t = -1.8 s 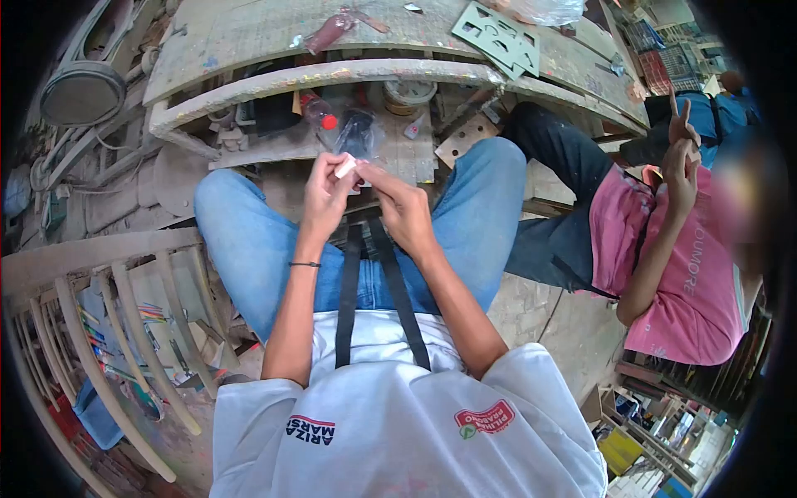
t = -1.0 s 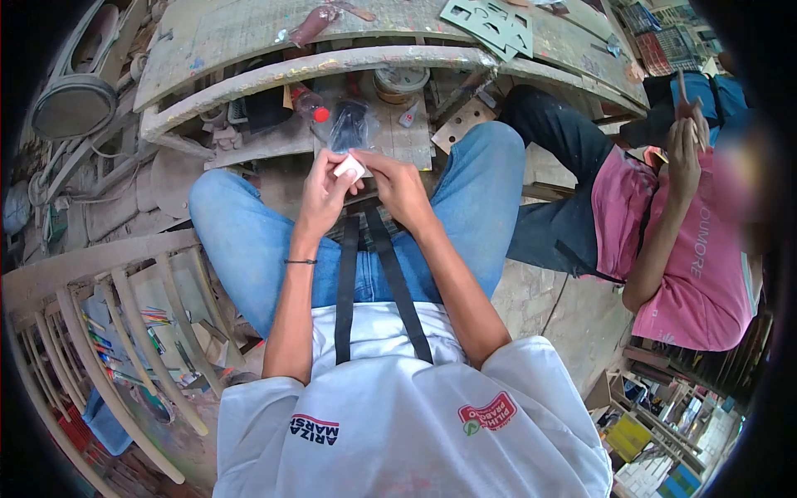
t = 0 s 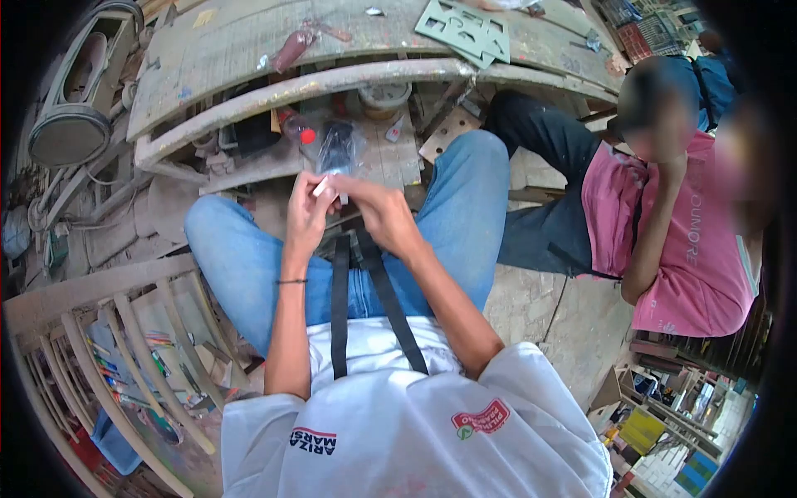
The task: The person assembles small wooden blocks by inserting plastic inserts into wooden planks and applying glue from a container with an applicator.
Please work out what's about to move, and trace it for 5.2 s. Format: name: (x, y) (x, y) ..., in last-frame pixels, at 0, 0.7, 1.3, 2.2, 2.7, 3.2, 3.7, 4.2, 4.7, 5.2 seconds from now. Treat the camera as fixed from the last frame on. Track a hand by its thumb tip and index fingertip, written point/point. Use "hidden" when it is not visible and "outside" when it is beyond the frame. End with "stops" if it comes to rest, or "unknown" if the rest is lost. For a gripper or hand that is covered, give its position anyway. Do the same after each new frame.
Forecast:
small pale wooden cube with a hole: (324, 188) (318, 184) (304, 190) (319, 188) (316, 185) (318, 184) (315, 181) (316, 189) stops
flat dark sanding stick: (341, 193) (347, 199) (357, 192) (339, 206) (336, 197) (337, 198) (336, 197) (340, 195) (342, 184) (344, 175)
left hand: (332, 186)/(330, 184) (320, 181)/(318, 182) (302, 181)/(302, 176) (322, 185)/(331, 185) (320, 183)/(320, 168) (320, 185)/(317, 169) (316, 185)/(314, 169) (317, 186)/(314, 169) (317, 182)/(322, 179) (313, 180)/(323, 178)
right hand: (356, 197)/(338, 178) (356, 203)/(340, 177) (366, 196)/(351, 176) (343, 205)/(331, 181) (342, 202)/(330, 180) (341, 204)/(330, 182) (342, 202)/(330, 182) (343, 202)/(328, 182) (343, 201)/(334, 180) (354, 189)/(348, 172)

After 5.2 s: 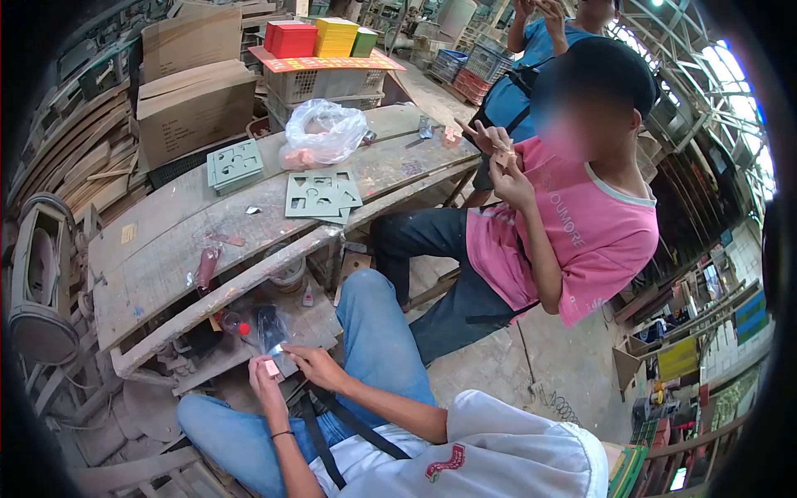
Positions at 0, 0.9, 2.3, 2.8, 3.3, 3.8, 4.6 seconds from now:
flat dark sanding stick: (283, 351) (279, 360) (288, 366) stops
left hand: (263, 363)/(270, 359) (273, 362)/(265, 349) (276, 363)/(268, 353) (282, 366)/(271, 355) (282, 367)/(271, 362) (285, 367)/(269, 358) (277, 365)/(270, 357)
right hand: (294, 359)/(285, 348) (288, 360)/(269, 350) (295, 363)/(276, 350) stops

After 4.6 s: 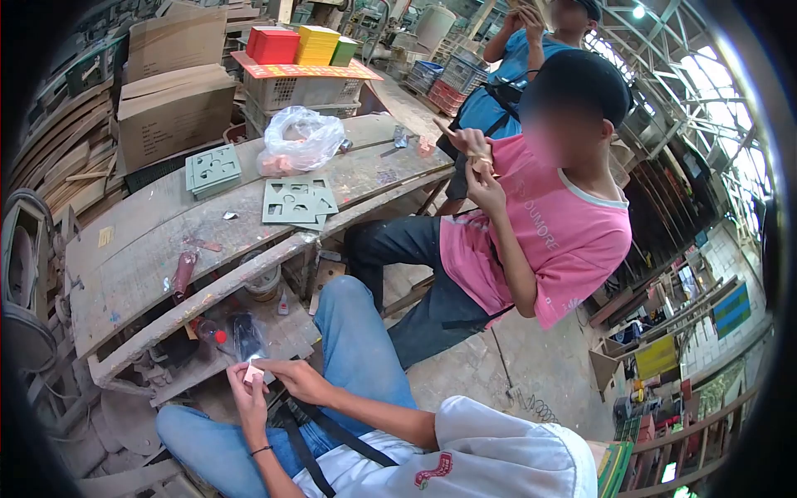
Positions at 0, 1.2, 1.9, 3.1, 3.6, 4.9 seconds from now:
left hand: (256, 372)/(248, 364) (253, 371)/(253, 371) (253, 373)/(259, 372) (260, 374)/(262, 380) (263, 375)/(264, 382) (266, 378)/(265, 373)

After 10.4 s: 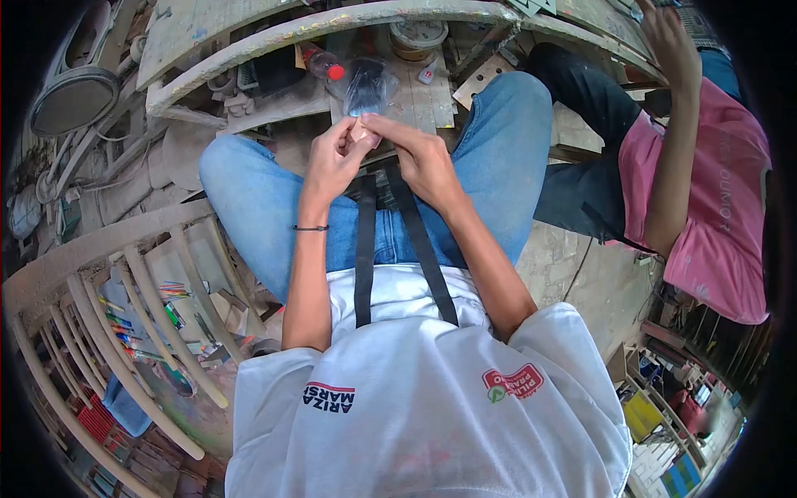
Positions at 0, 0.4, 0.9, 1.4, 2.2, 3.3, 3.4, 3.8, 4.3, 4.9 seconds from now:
small pale wooden cube with a hole: (362, 132) (365, 132) (364, 129) (340, 119) (353, 129) (351, 124) (343, 122) (322, 119) (304, 104) (337, 109)
flat dark sanding stick: (384, 143) (386, 142) (385, 139) (375, 126) (372, 138) (369, 122) (363, 134) (375, 125) (389, 122) (363, 60)
left hand: (371, 135)/(371, 128) (373, 139)/(371, 131) (369, 132)/(370, 122) (326, 117)/(333, 113) (352, 122)/(351, 122) (346, 126)/(342, 120) (341, 120)/(336, 116) (300, 120)/(309, 115) (276, 107)/(282, 90) (319, 114)/(306, 113)
right hand: (400, 141)/(373, 119) (404, 141)/(377, 119) (406, 143)/(378, 119) (396, 138)/(375, 112) (393, 146)/(367, 114) (395, 154)/(372, 119) (392, 153)/(366, 119) (400, 137)/(376, 106) (396, 135)/(384, 95) (347, 143)/(343, 83)

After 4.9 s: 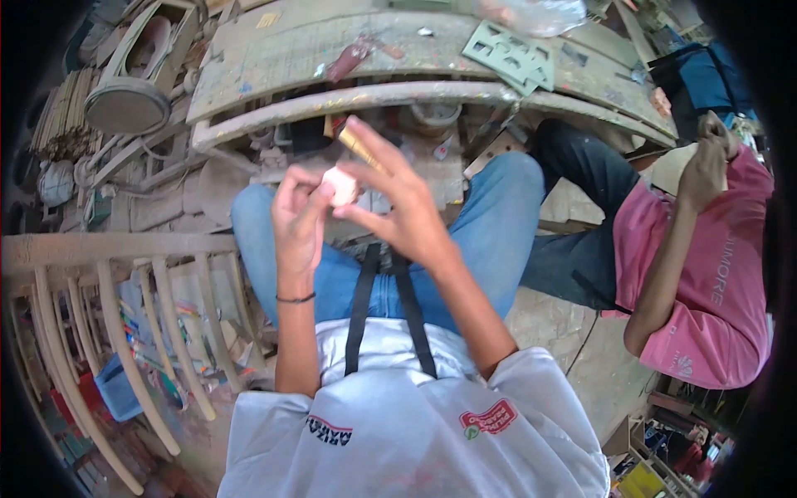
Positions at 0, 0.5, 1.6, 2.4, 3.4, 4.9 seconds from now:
small pale wooden cube with a hole: (340, 187) (353, 201) (369, 192) (359, 192) (381, 94) (430, 34)
flat dark sanding stick: (361, 149) (381, 164) (384, 171) (350, 176) (517, 126) (520, 115)
left hand: (326, 189)/(318, 186) (339, 197)/(337, 193) (361, 212)/(361, 198) (359, 206)/(351, 184) (386, 108)/(375, 75) (374, 228)/(371, 228)
right hand: (344, 213)/(344, 167) (362, 220)/(367, 192) (371, 207)/(370, 177) (357, 221)/(352, 198) (513, 138)/(508, 128) (520, 123)/(534, 96)

